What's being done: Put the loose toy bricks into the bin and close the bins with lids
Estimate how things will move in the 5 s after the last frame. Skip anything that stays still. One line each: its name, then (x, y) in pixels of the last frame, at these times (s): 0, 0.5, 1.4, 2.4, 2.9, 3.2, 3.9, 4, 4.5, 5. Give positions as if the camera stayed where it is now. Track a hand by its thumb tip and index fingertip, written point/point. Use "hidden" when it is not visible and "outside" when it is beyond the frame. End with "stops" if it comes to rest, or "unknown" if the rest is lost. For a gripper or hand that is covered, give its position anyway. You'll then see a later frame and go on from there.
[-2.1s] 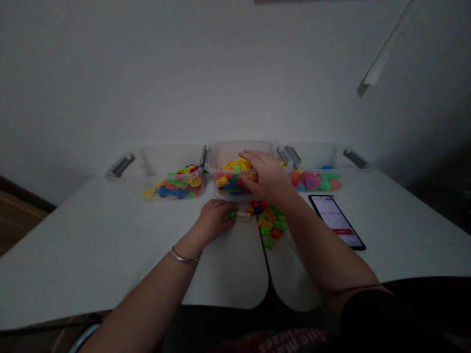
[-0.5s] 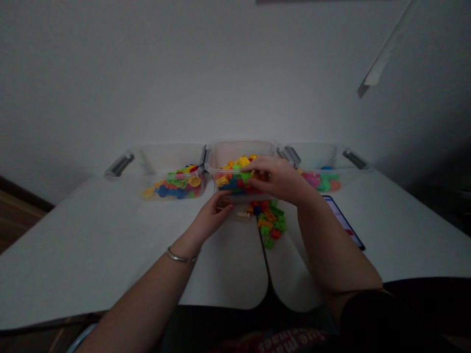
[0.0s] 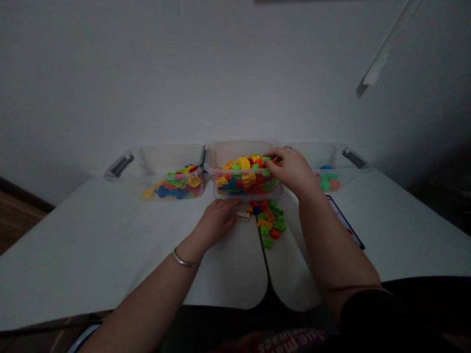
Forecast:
white brick: (242, 216) (243, 216) (234, 199) (263, 153) (256, 159) stops
orange brick: (249, 209) (249, 209) (249, 209) (249, 209) (249, 209) (246, 211) (241, 214) (241, 214) (230, 196) (233, 197)
left hand: (234, 215)/(242, 202) (236, 220)/(246, 213) (232, 197)/(234, 189) (240, 216)/(246, 212) (242, 225)/(256, 208) (243, 229)/(257, 210) (239, 218)/(238, 217) (240, 218)/(238, 217) (234, 200)/(229, 194) (233, 199)/(232, 191)
right hand: (266, 161)/(263, 157) (265, 161)/(261, 160) (235, 198)/(227, 196) (266, 157)/(260, 150) (264, 159)/(257, 158) (255, 163)/(252, 163) (247, 171)/(240, 162) (242, 179)/(234, 175) (236, 201)/(222, 200) (233, 200)/(223, 198)

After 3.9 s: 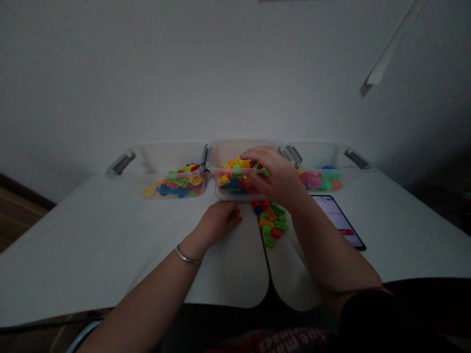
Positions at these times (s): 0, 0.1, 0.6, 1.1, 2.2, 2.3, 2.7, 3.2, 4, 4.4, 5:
orange brick: (239, 215) (239, 215) (227, 196) (230, 198) (269, 161) (269, 160) (271, 159) hidden hidden hidden hidden
small red-orange brick: (256, 204) (256, 204) (256, 204) (256, 204) (256, 204) (256, 204) (248, 206) (239, 209) (238, 198) (252, 175) (274, 156)
left hand: (237, 219)/(237, 217) (239, 219)/(236, 218) (231, 200)/(227, 194) (230, 199)/(230, 191) (239, 216)/(247, 207) (242, 217)/(253, 207) (252, 211)/(260, 204) (239, 210)/(240, 208) (238, 200)/(238, 190) (244, 203)/(248, 195) (250, 220)/(264, 211)
right hand: (244, 171)/(238, 162) (239, 179)/(231, 175) (234, 202)/(219, 201) (230, 201)/(220, 198) (263, 160)/(259, 158) (261, 160)/(259, 157) (262, 158)/(256, 154) (245, 171)/(240, 168) (239, 202)/(229, 201) (252, 176)/(246, 176) (269, 157)/(265, 156)

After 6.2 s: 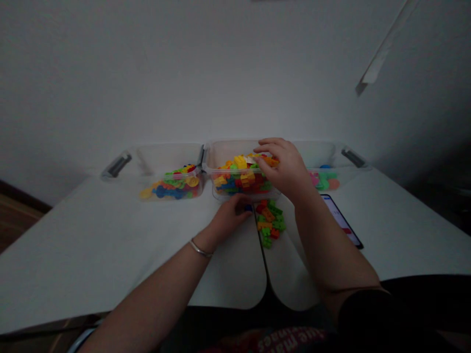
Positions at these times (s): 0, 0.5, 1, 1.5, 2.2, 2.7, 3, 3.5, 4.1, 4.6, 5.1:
small blue brick: (247, 208) (239, 200) (238, 195) (272, 150) (264, 158) (262, 159) (265, 160) stops
small red-orange brick: (263, 205) (263, 205) (263, 205) (263, 205) (263, 205) (263, 205) (263, 205) (263, 205) (258, 208) (257, 209) (255, 214)
left hand: (250, 213)/(251, 202) (238, 201)/(242, 189) (235, 196)/(241, 187) (242, 201)/(242, 197) (244, 215)/(249, 214) (239, 222)/(240, 222) (239, 225)/(241, 223) (240, 225)/(243, 221) (242, 227)/(248, 217) (246, 229)/(253, 216) (244, 230)/(256, 216)
right hand: (258, 157)/(252, 154) (239, 201)/(226, 197) (238, 203)/(228, 198) (272, 153)/(266, 149) (258, 160)/(257, 155) (260, 165)/(259, 159) (284, 189)/(277, 188) (272, 213)/(273, 209) (266, 213)/(265, 208) (264, 210)/(267, 210) (270, 211)/(268, 204)

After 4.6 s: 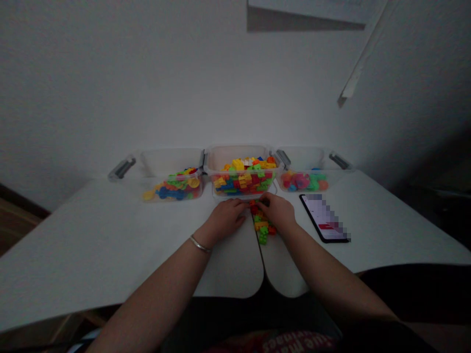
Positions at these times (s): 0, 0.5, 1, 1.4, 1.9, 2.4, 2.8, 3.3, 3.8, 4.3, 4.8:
white brick: (247, 163) (247, 163) (247, 163) (247, 163) (238, 165) (239, 166) (231, 168) hidden hidden hidden hidden
small lime green brick: hidden (261, 201) (276, 170) (261, 160) hidden hidden hidden hidden hidden hidden hidden
left hand: (243, 217)/(249, 208) (242, 218)/(252, 207) (240, 218)/(250, 207) (240, 218)/(248, 209) (240, 219)/(250, 209) (240, 215)/(249, 208) (236, 211)/(245, 208) (237, 211)/(246, 208) stops
right hand: (258, 202)/(261, 203) (263, 202)/(262, 197) (280, 172)/(279, 170) (258, 161)/(256, 161) (242, 162)/(244, 168) (265, 170)/(260, 169) (241, 166)/(245, 175) (220, 167)/(227, 175) (256, 184)/(253, 185) (252, 203)/(255, 203) (254, 204)/(254, 202)

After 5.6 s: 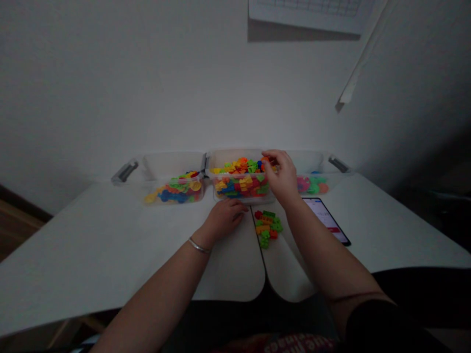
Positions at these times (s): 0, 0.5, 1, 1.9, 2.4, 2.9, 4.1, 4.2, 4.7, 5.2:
small red-orange brick: (265, 160) (247, 163) (243, 163) hidden hidden hidden hidden hidden hidden hidden
small red brick: (258, 215) (258, 215) (258, 215) (263, 213) (266, 202) (271, 174) (263, 171) hidden hidden hidden
right hand: (265, 161)/(260, 157) (246, 166)/(245, 165) (246, 164)/(242, 160) (260, 215)/(258, 211) (262, 206)/(259, 202) (274, 176)/(268, 170) (260, 172)/(254, 167) (263, 173)/(256, 169) (264, 205)/(260, 205) (271, 206)/(270, 204)

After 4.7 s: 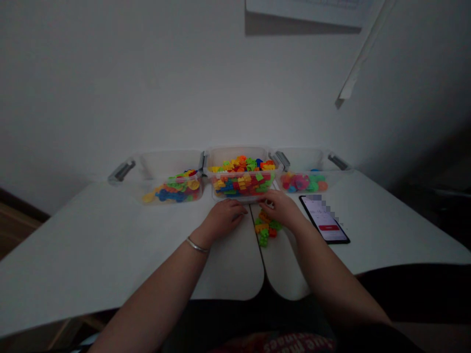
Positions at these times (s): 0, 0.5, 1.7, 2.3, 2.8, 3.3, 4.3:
long green brick: (267, 210) (269, 211) (249, 209) (253, 162) (248, 167) hidden hidden
long orange brick: (265, 217) (265, 217) (265, 217) (265, 217) (265, 217) (265, 217) (264, 206)
left hand: (241, 215)/(247, 215) (241, 215)/(246, 215) (249, 211)/(251, 203) (242, 217)/(253, 206) (246, 221)/(257, 214) (252, 226)/(261, 222) (250, 226)/(258, 222)
right hand: (261, 204)/(257, 203) (268, 205)/(267, 203) (249, 208)/(251, 206) (255, 165)/(258, 159) (241, 166)/(243, 172) (255, 178)/(251, 179) (262, 209)/(262, 206)

